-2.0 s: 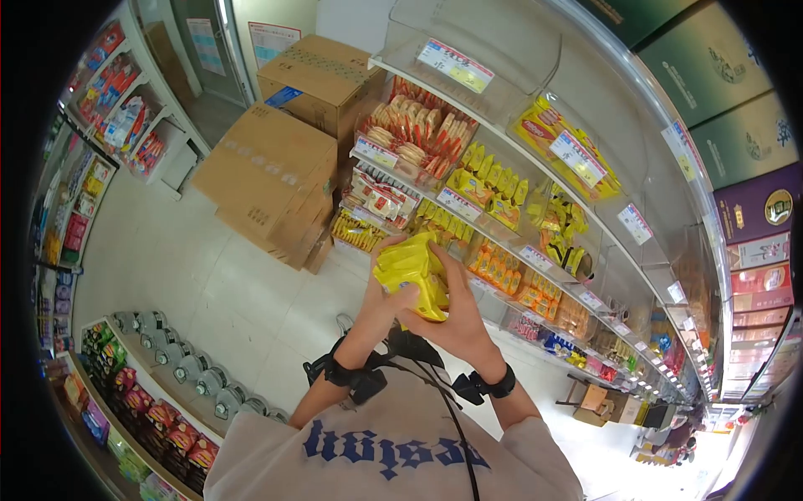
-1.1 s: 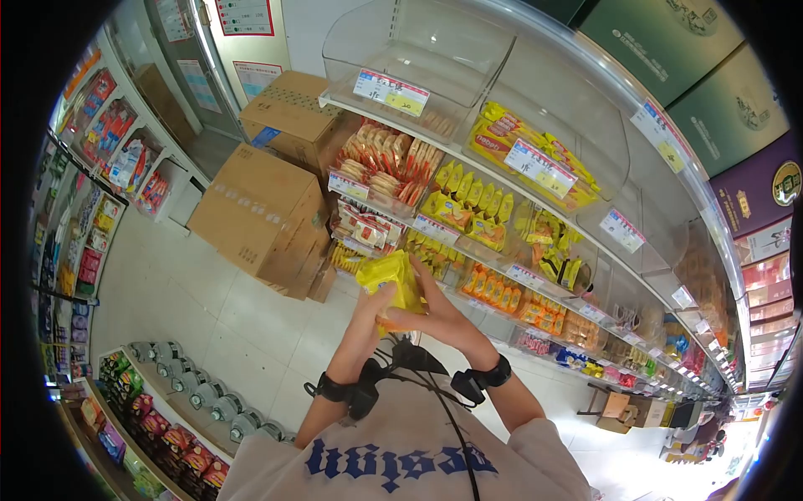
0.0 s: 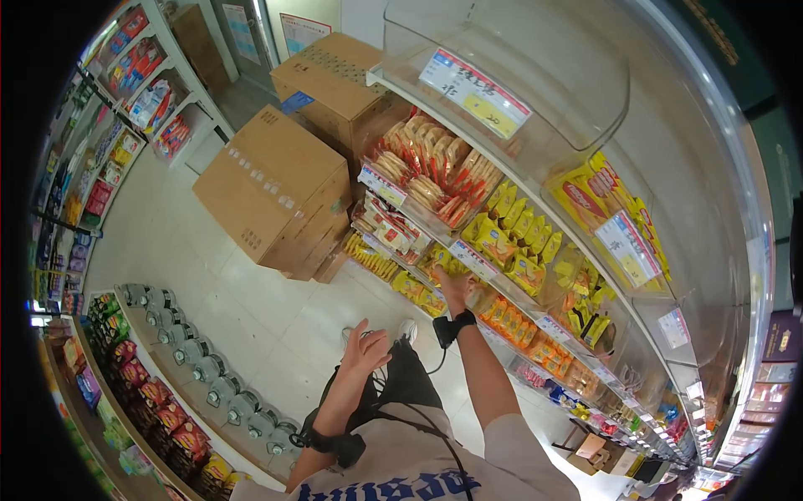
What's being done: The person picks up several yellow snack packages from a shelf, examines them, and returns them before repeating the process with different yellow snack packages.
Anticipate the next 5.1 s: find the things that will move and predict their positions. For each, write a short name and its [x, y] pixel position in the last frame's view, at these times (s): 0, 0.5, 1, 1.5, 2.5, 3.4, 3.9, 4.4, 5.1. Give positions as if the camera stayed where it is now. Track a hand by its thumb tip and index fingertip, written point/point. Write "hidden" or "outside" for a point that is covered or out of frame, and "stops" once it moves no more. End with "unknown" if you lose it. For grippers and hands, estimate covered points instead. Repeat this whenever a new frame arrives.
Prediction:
left hand: [377, 341]/[370, 324] [351, 347]/[351, 332] [349, 347]/[350, 330] [352, 341]/[355, 324] [355, 349]/[359, 334] [361, 353]/[368, 340] [368, 355]/[376, 342] [371, 351]/[378, 340] [376, 344]/[383, 336]
right hand: [435, 267]/[463, 266] [425, 253]/[450, 267] [425, 256]/[457, 272] [434, 259]/[442, 260] [424, 276]/[426, 280] [433, 269]/[439, 261] [432, 269]/[436, 263] [445, 280]/[453, 274] [452, 267]/[457, 267]

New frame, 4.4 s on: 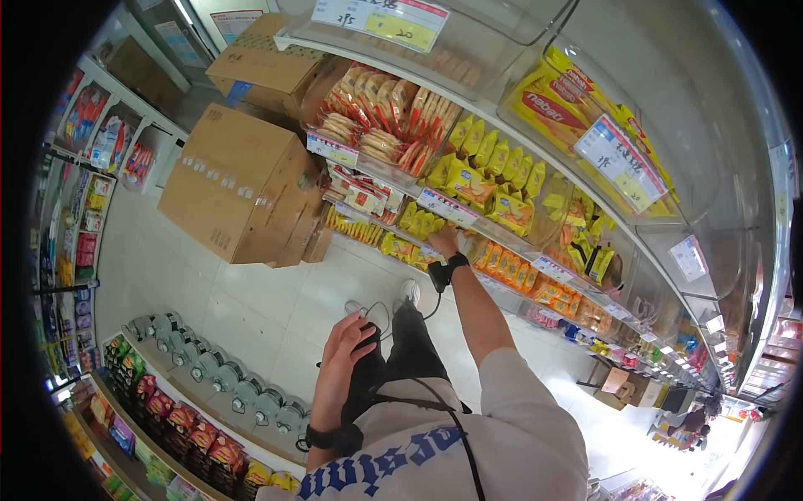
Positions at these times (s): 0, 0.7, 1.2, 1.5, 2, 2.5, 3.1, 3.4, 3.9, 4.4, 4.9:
bunch of yellow snack packs: hidden hidden hidden hidden hidden hidden [622, 252] [582, 297] [520, 285] [483, 267] [531, 281]
left hand: [351, 330]/[360, 315] [355, 321]/[364, 310] [345, 328]/[353, 314] [328, 325]/[341, 303] [395, 331]/[414, 310] [492, 337]/[494, 306] [534, 333]/[534, 297] [561, 363]/[595, 305] [513, 270]/[517, 247] [469, 250]/[472, 224] [523, 267]/[522, 255]
right hand: [431, 234]/[439, 226] [436, 219]/[441, 217] [429, 230]/[439, 227] [438, 255]/[441, 246] [589, 290]/[583, 284] [606, 211]/[619, 200] [611, 251]/[622, 230] [557, 321]/[571, 277] [600, 245]/[616, 229] [595, 236]/[611, 218] [520, 296]/[557, 261]

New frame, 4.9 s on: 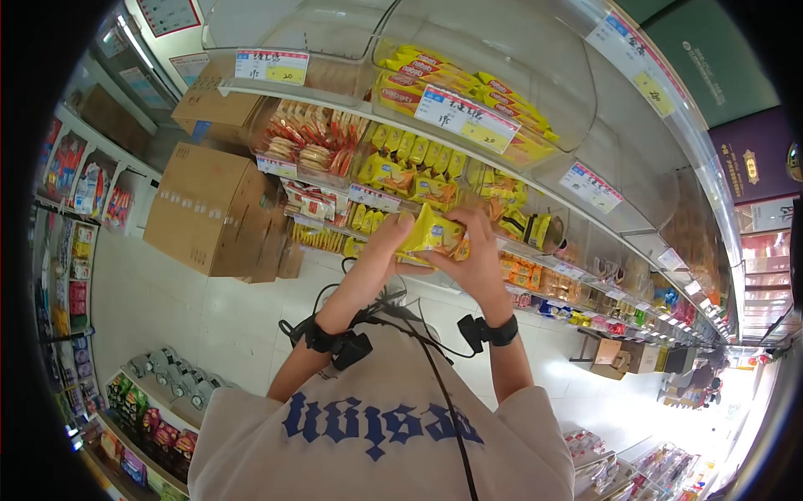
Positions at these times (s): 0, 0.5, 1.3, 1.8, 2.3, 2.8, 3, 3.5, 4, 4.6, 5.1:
bunch of yellow snack packs: [429, 235] [398, 230] [382, 223] [430, 217] [424, 230] [422, 231] [420, 233] [430, 258] [392, 257] [361, 276] [395, 236]
left hand: [410, 221]/[421, 217] [395, 227]/[393, 211] [381, 222]/[377, 209] [411, 220]/[409, 205] [414, 235]/[402, 207] [407, 233]/[395, 206] [411, 237]/[395, 206] [422, 282]/[414, 220] [392, 273]/[377, 224] [358, 273]/[342, 250] [323, 279]/[320, 266]
right hand: [427, 252]/[451, 215] [499, 199]/[505, 187] [517, 203]/[519, 196] [474, 241]/[478, 214] [452, 252]/[451, 211] [458, 250]/[451, 216] [460, 252]/[455, 221] [445, 289]/[442, 232] [411, 282]/[405, 241] [365, 289]/[358, 250] [379, 233]/[399, 212]

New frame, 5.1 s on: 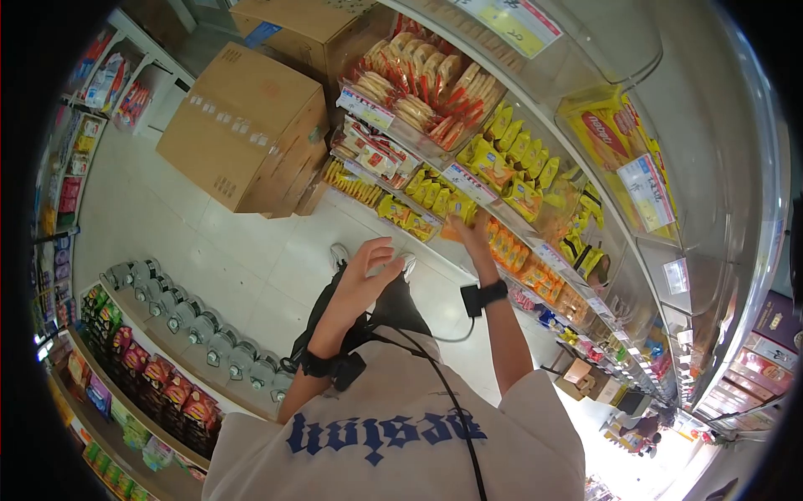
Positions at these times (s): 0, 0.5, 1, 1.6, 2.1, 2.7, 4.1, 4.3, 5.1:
bunch of yellow snack packs: [460, 222] [453, 207] [454, 203] [458, 207] stops
left hand: [398, 264]/[390, 242] [388, 275]/[385, 258] [381, 279]/[382, 264] [395, 280]/[396, 264] [399, 285]/[400, 270] [404, 285]/[403, 274] [405, 276]/[406, 265] stops
right hand: [451, 217]/[471, 198] [441, 208]/[464, 202] [439, 202]/[470, 204] [435, 217]/[452, 207] [432, 208]/[436, 219] [431, 206]/[445, 197] [449, 216]/[450, 214] [427, 217]/[432, 208] [434, 206]/[437, 191]

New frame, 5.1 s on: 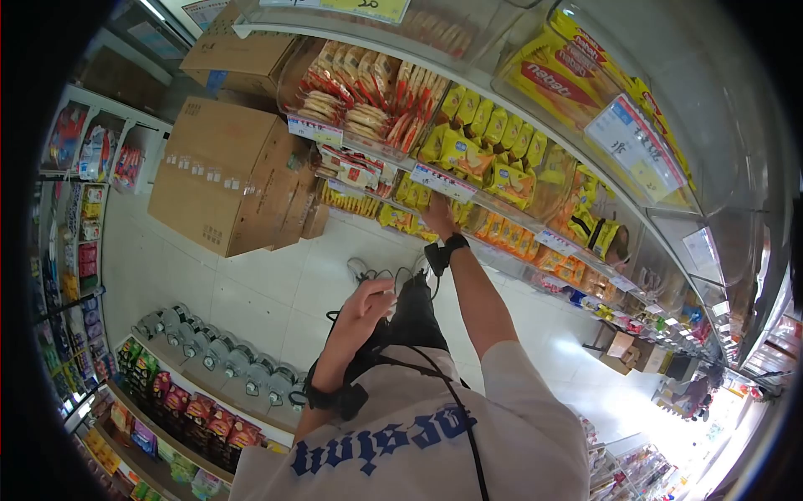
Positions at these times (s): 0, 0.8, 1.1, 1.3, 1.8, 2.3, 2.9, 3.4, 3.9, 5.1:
left hand: [391, 297]/[394, 284] [399, 294]/[404, 284] [396, 295]/[403, 283] [400, 296]/[403, 282] [385, 310]/[387, 291] [338, 322]/[343, 303] [329, 327]/[332, 306] [348, 357]/[346, 333] [407, 346]/[416, 317] [558, 269]/[554, 255]
right hand: [426, 208]/[428, 191] [431, 209]/[437, 191] [435, 218]/[445, 213] [439, 212]/[448, 208] [423, 220]/[427, 215] [403, 207]/[415, 191] [415, 194]/[432, 178] [423, 175]/[441, 160] [434, 273]/[423, 263] [596, 272]/[613, 261]

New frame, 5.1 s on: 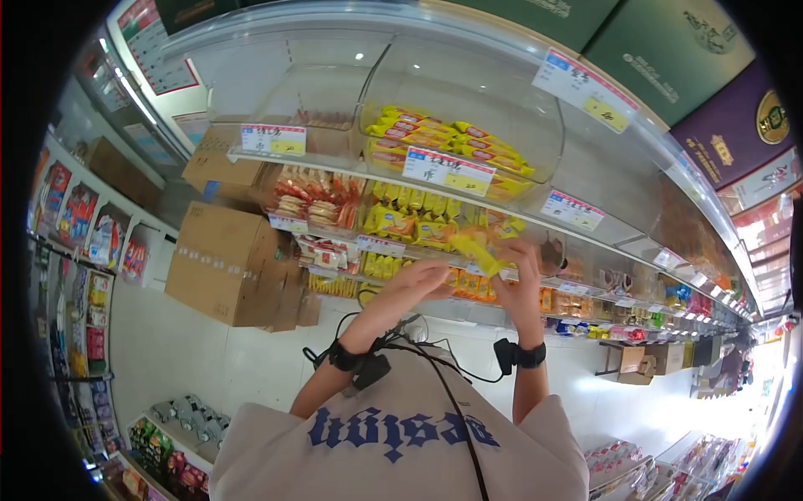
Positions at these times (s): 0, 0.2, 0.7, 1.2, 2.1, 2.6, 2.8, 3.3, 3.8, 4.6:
bunch of yellow snack packs: [477, 252] [446, 264] [426, 264] [422, 266] [434, 285] [417, 278] [411, 278] [412, 274] [432, 279] [409, 283]
left hand: [442, 268]/[451, 265] [435, 257]/[435, 248] [430, 279]/[415, 251] [420, 269]/[422, 256] [435, 284]/[432, 271] [414, 280]/[413, 264] [408, 280]/[406, 264] [407, 275]/[409, 261] [413, 274]/[418, 261] [402, 282]/[397, 257]
right hand: [495, 270]/[498, 254] [469, 285]/[466, 269] [496, 258]/[507, 241] [529, 247]/[528, 228] [451, 268]/[449, 257] [495, 226]/[497, 242] [496, 222]/[503, 233] [520, 227]/[525, 221] [458, 277]/[456, 258] [434, 277]/[430, 263]

